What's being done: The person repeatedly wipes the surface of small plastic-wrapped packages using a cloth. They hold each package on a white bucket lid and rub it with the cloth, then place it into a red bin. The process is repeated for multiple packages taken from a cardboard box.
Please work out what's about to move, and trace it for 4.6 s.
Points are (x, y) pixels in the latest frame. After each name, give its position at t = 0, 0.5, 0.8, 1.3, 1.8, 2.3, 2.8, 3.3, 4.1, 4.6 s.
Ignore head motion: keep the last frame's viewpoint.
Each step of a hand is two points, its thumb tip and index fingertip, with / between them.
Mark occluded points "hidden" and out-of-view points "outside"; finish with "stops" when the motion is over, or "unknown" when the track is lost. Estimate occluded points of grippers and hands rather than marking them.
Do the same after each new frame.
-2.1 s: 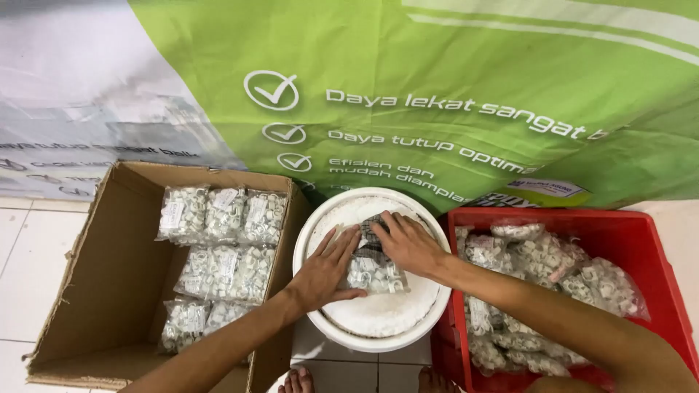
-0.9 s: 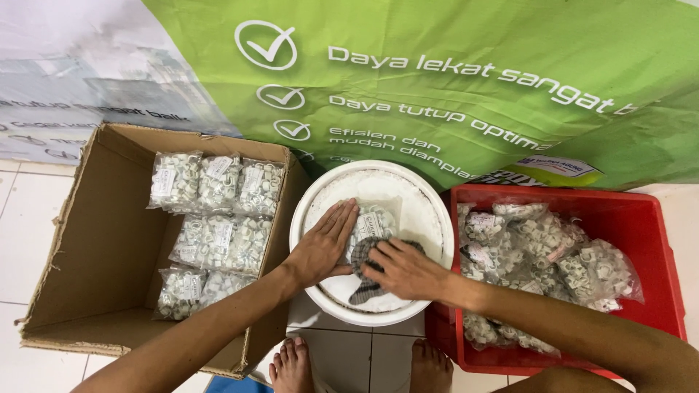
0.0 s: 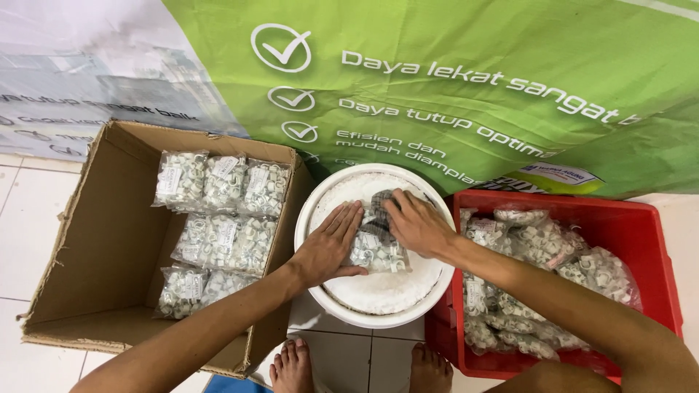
gray checkered cloth: (386, 212) (371, 264) (373, 259) (382, 209) (372, 247) (369, 267) (370, 253) (381, 215) (372, 274) (371, 273)
clear plastic package of white clips: (378, 242) (376, 228) (378, 225) (378, 241) (376, 225) (377, 227) (377, 222) (378, 242) (376, 232) (376, 232)
left hand: (372, 277)/(363, 211) (363, 274)/(363, 211) (363, 273)/(364, 211) (372, 277)/(363, 211) (348, 273)/(362, 212) (359, 275)/(363, 211) (363, 272)/(363, 211) (372, 275)/(363, 210) (347, 273)/(364, 211) (357, 273)/(367, 212)
right hand: (391, 221)/(391, 211) (374, 276)/(364, 266) (377, 263)/(365, 255) (387, 215)/(384, 209) (379, 251)/(377, 243) (375, 284)/(356, 272) (377, 259)/(371, 254) (390, 220)/(387, 211) (369, 290)/(359, 277) (373, 296)/(363, 283)

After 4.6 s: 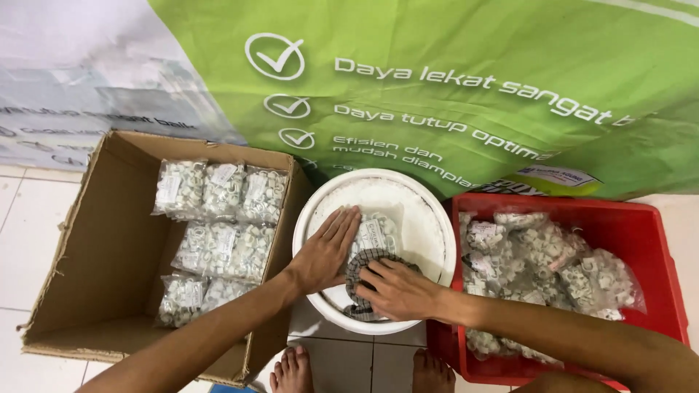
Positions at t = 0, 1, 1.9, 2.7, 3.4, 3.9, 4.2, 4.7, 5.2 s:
gray checkered cloth: (369, 279) (380, 221) (374, 283) (379, 215) (376, 225) (366, 282) (364, 277) (367, 261) (370, 256)
left hand: (355, 279)/(363, 218) (371, 282)/(360, 216) (360, 281)/(359, 218) (370, 282)/(360, 216) (370, 282)/(359, 216) (345, 276)/(359, 216) (344, 277)/(360, 216) (356, 281)/(359, 220) (352, 283)/(360, 217)
right hand: (371, 303)/(361, 289) (385, 226)/(382, 218) (369, 310)/(358, 291) (379, 221)/(379, 212) (381, 232)/(369, 216) (372, 307)/(346, 288) (377, 297)/(353, 287) (368, 278)/(358, 256) (360, 285)/(349, 259)

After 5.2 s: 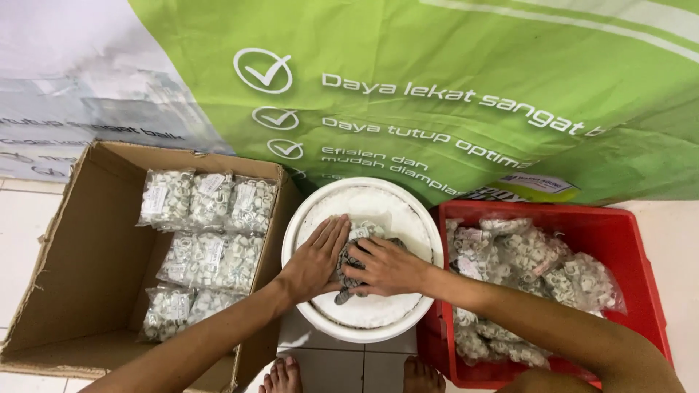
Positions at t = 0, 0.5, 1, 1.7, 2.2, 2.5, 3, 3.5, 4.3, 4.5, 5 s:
gray checkered cloth: (359, 264) (355, 252) (366, 224) (356, 281) (364, 235) (364, 239) (365, 287) (368, 273) (364, 240) (362, 267) (349, 280)
clear plastic package of white clips: (365, 234) (358, 263) (361, 255) (364, 245) (363, 260) (361, 263) (363, 247) (362, 243) (357, 260) (361, 240) (363, 242)
left hand: (342, 292)/(349, 225) (357, 291)/(348, 224) (358, 291)/(347, 227) (339, 286)/(350, 225) (358, 290)/(347, 226) (360, 290)/(347, 227) (349, 291)/(348, 226) (347, 288)/(347, 226) (358, 289)/(346, 227) (344, 287)/(347, 227) (340, 272)/(347, 224)
right hand: (349, 293)/(338, 267) (356, 268)/(348, 245) (368, 231)/(370, 216) (349, 306)/(350, 285) (364, 239)/(362, 226) (360, 247)/(360, 232) (359, 314)/(355, 294) (365, 304)/(359, 283) (360, 251)/(363, 237) (347, 292)/(354, 271) (346, 313)/(343, 303)

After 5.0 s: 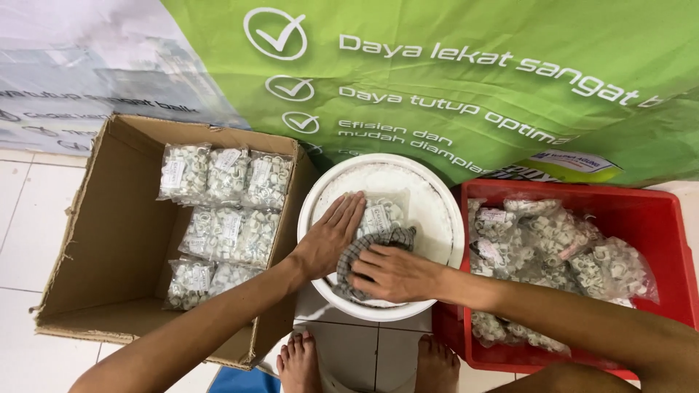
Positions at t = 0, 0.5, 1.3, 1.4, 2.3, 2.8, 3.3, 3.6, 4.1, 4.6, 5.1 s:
gray checkered cloth: (365, 259) (360, 232) (371, 198) (368, 203) (377, 204) (378, 202) (376, 279) (375, 302) (395, 266) (418, 219) (380, 208)
clear plastic package of white clips: (380, 221) (378, 209) (379, 237) (375, 239) (380, 237) (378, 235) (378, 225) (380, 230) (371, 223) (376, 228) (379, 229)
left hand: (356, 250)/(364, 202) (373, 264)/(370, 207) (375, 267)/(360, 207) (375, 267)/(360, 205) (373, 269)/(360, 207) (373, 268)/(362, 204) (364, 267)/(362, 202) (374, 240)/(374, 190) (359, 222)/(356, 210) (356, 246)/(345, 218) (377, 254)/(360, 206)
right hand: (362, 291)/(358, 281) (365, 249)/(353, 232) (379, 206)/(369, 195) (378, 216)/(370, 205) (385, 215)/(378, 204) (389, 212)/(384, 199) (384, 286)/(363, 268) (383, 297)/(345, 266) (404, 273)/(406, 267) (408, 209)/(402, 195) (374, 211)/(374, 189)

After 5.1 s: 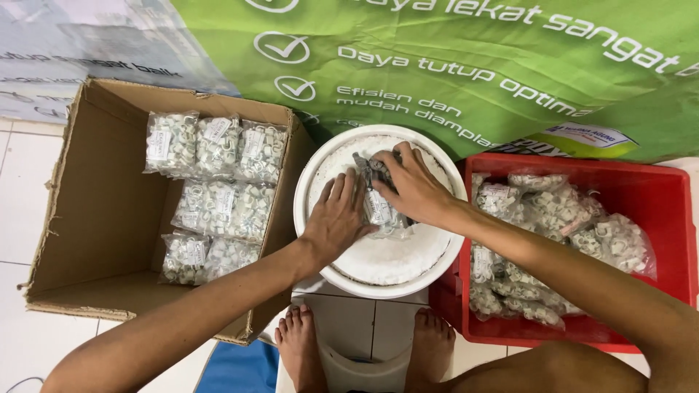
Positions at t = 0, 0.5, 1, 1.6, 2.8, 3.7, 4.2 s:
gray checkered cloth: (383, 183) (389, 186) (376, 220) (391, 189) (383, 201) (376, 210) (363, 259)
clear plastic package of white clips: (381, 205) (381, 208) (382, 188) (384, 205) (381, 194) (381, 188) (380, 196)
left hand: (379, 231)/(362, 181) (370, 225)/(361, 175) (363, 225)/(364, 172) (372, 229)/(366, 170) (362, 227)/(368, 170) (359, 227)/(366, 173) (372, 225)/(369, 170)
right hand: (377, 187)/(377, 163) (388, 203)/(371, 177) (368, 239)/(365, 225) (380, 189)/(390, 173) (373, 212)/(384, 196) (372, 237)/(376, 211) (387, 263)/(361, 263)

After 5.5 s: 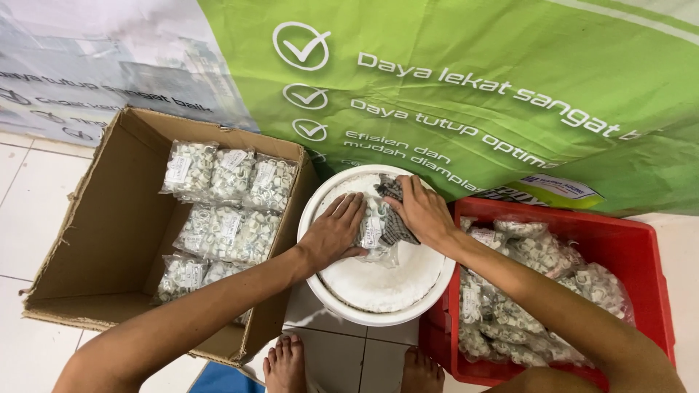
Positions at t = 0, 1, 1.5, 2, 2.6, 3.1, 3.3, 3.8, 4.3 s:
gray checkered cloth: (396, 210) (377, 252) (377, 245) (385, 219) (381, 231) (375, 267) (377, 268) (383, 270) (387, 246)
left hand: (366, 258)/(366, 204) (354, 259)/(365, 209) (358, 258)/(366, 206) (366, 258)/(366, 203) (364, 261)/(362, 211) (361, 247)/(367, 206) (358, 237)/(369, 206) (360, 258)/(366, 207) (359, 257)/(365, 207)
right hand: (385, 200)/(398, 183) (366, 263)/(361, 237) (374, 253)/(356, 233) (377, 213)/(383, 195) (373, 227)/(387, 217) (365, 270)/(368, 251) (368, 270)/(364, 249) (382, 271)/(373, 263) (391, 243)/(380, 232)

